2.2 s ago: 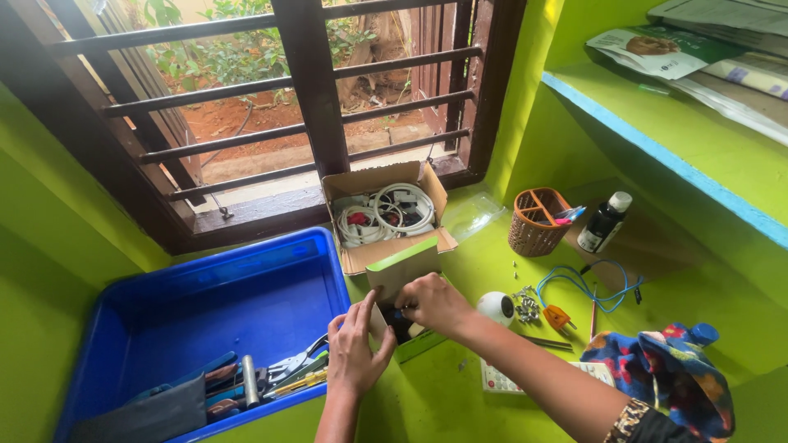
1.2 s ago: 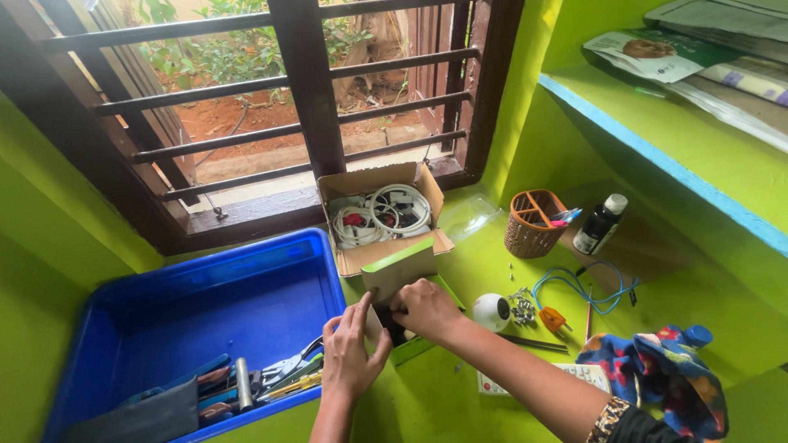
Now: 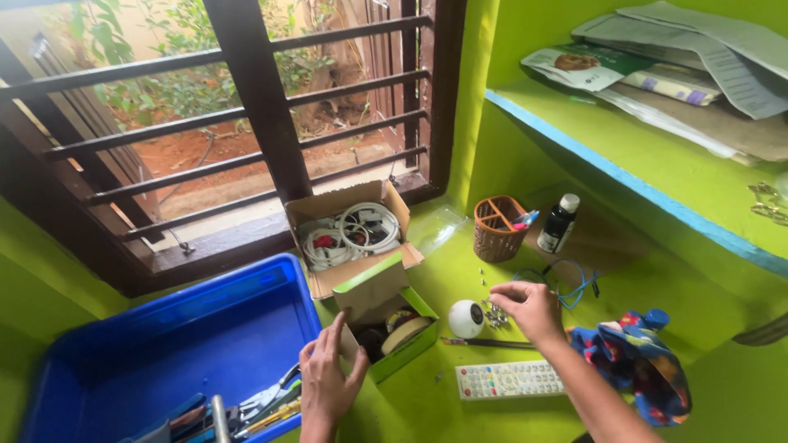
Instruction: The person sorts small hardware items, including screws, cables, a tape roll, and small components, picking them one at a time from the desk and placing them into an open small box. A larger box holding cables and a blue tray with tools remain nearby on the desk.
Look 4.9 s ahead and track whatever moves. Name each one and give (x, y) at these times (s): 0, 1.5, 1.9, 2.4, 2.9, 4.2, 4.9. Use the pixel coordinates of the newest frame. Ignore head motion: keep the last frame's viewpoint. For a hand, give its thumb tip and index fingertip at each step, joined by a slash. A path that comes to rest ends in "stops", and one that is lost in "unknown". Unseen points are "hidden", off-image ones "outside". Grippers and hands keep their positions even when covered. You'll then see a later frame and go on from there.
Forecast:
small metal screw: hidden hidden hidden (498, 318) (461, 291) (368, 327) hidden
right hand: (494, 298)/(495, 292) (501, 323)/(502, 320) (501, 324)/(502, 321) (501, 321)/(502, 321) (467, 293)/(470, 290) (373, 330)/(376, 327) (425, 294)/(423, 289)

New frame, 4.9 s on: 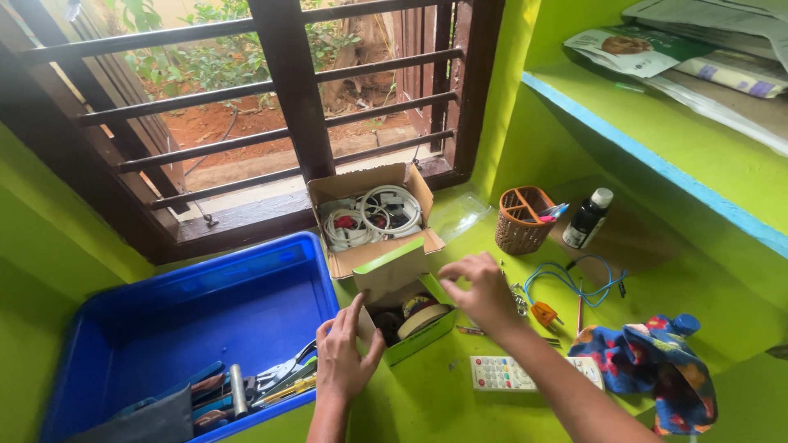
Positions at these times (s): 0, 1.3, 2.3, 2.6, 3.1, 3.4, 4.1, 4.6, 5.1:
small grey metal clip: hidden hidden hidden hidden hidden (512, 297) (510, 291) (500, 276) (492, 268)
right hand: (444, 280)/(442, 276) (528, 310)/(528, 306) (517, 309)/(520, 306) (517, 310)/(519, 307) (517, 306)/(519, 304) (516, 299)/(520, 298) (515, 290)/(520, 290) (506, 276)/(512, 276) (497, 266)/(503, 267)

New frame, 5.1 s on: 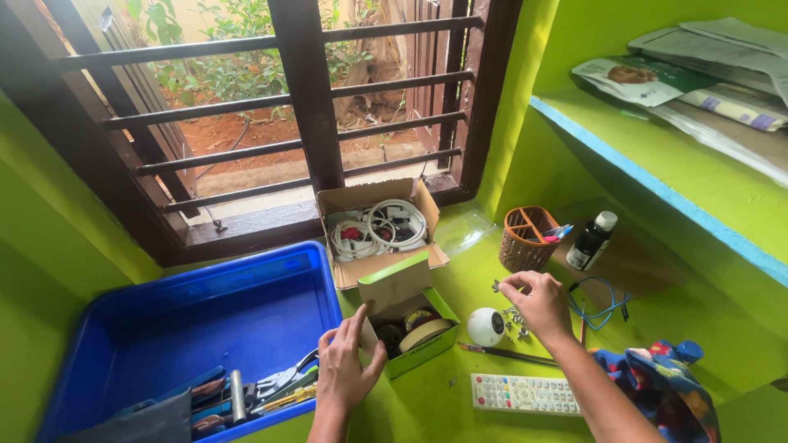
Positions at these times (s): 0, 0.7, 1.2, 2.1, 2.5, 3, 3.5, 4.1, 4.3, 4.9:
small grey metal clip: (496, 285) (491, 284) (490, 284) (483, 284) (476, 286) (460, 287) (419, 296) (386, 323) (385, 324) (385, 333)
right hand: (501, 284)/(507, 285) (496, 282)/(502, 282) (496, 283)/(502, 282) (489, 283)/(494, 283) (481, 284)/(487, 284) (467, 286)/(473, 285) (427, 298)/(430, 295) (394, 323)/(398, 320) (392, 323)/(396, 320) (391, 331)/(395, 326)

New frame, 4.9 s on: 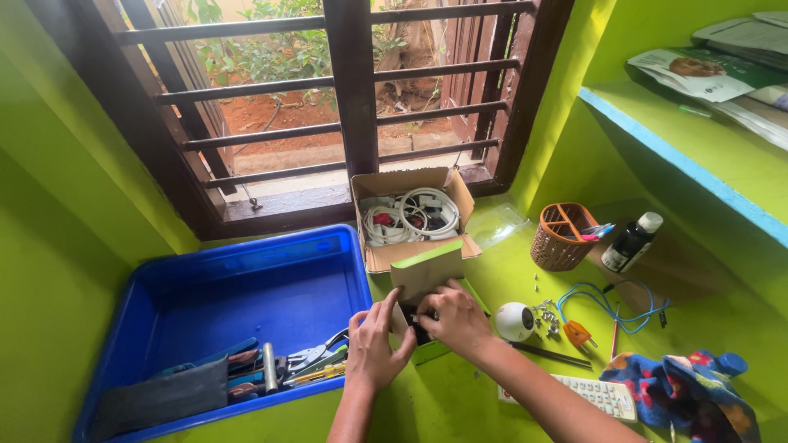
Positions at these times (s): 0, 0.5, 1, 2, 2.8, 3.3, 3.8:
right hand: (421, 318)/(425, 313) (420, 317)/(421, 312) (420, 317)/(421, 313) (441, 311)/(444, 306) (473, 303)/(473, 297) (519, 299)/(520, 296) (561, 320)/(565, 319)

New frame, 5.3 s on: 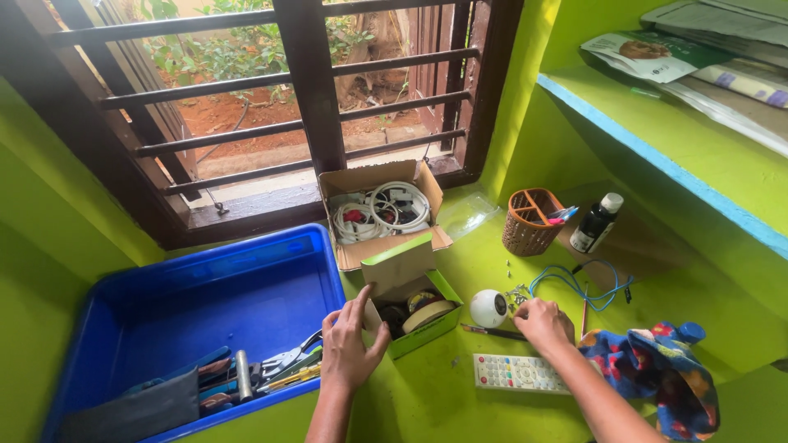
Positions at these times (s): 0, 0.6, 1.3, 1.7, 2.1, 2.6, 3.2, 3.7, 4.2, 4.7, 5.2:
small metal screw: hidden hidden hidden hidden hidden (526, 295) (516, 286) (484, 272) (424, 286) (400, 310) hidden
right hand: (518, 320)/(516, 317) (514, 320)/(514, 317) (517, 322)/(515, 320) (515, 322)/(517, 320) (519, 313)/(522, 312) (529, 295)/(531, 293) (521, 282)/(523, 279) (488, 276)/(491, 275) (430, 289)/(432, 285) (405, 312)/(407, 309) (398, 316)/(400, 310)

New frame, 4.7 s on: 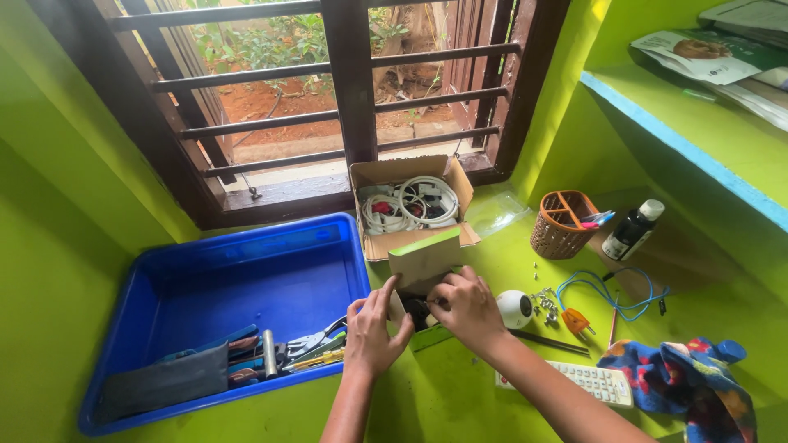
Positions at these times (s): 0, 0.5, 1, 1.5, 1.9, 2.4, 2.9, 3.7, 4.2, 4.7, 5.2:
right hand: (432, 305)/(434, 302) (425, 308)/(427, 303) (425, 303)/(428, 298) (466, 288)/(469, 286) (522, 279)/(524, 277) (552, 294)/(555, 296) (545, 305)/(545, 302) (535, 306)/(537, 304) (533, 304)/(535, 301) (535, 304)/(536, 304) (542, 299)/(547, 300)

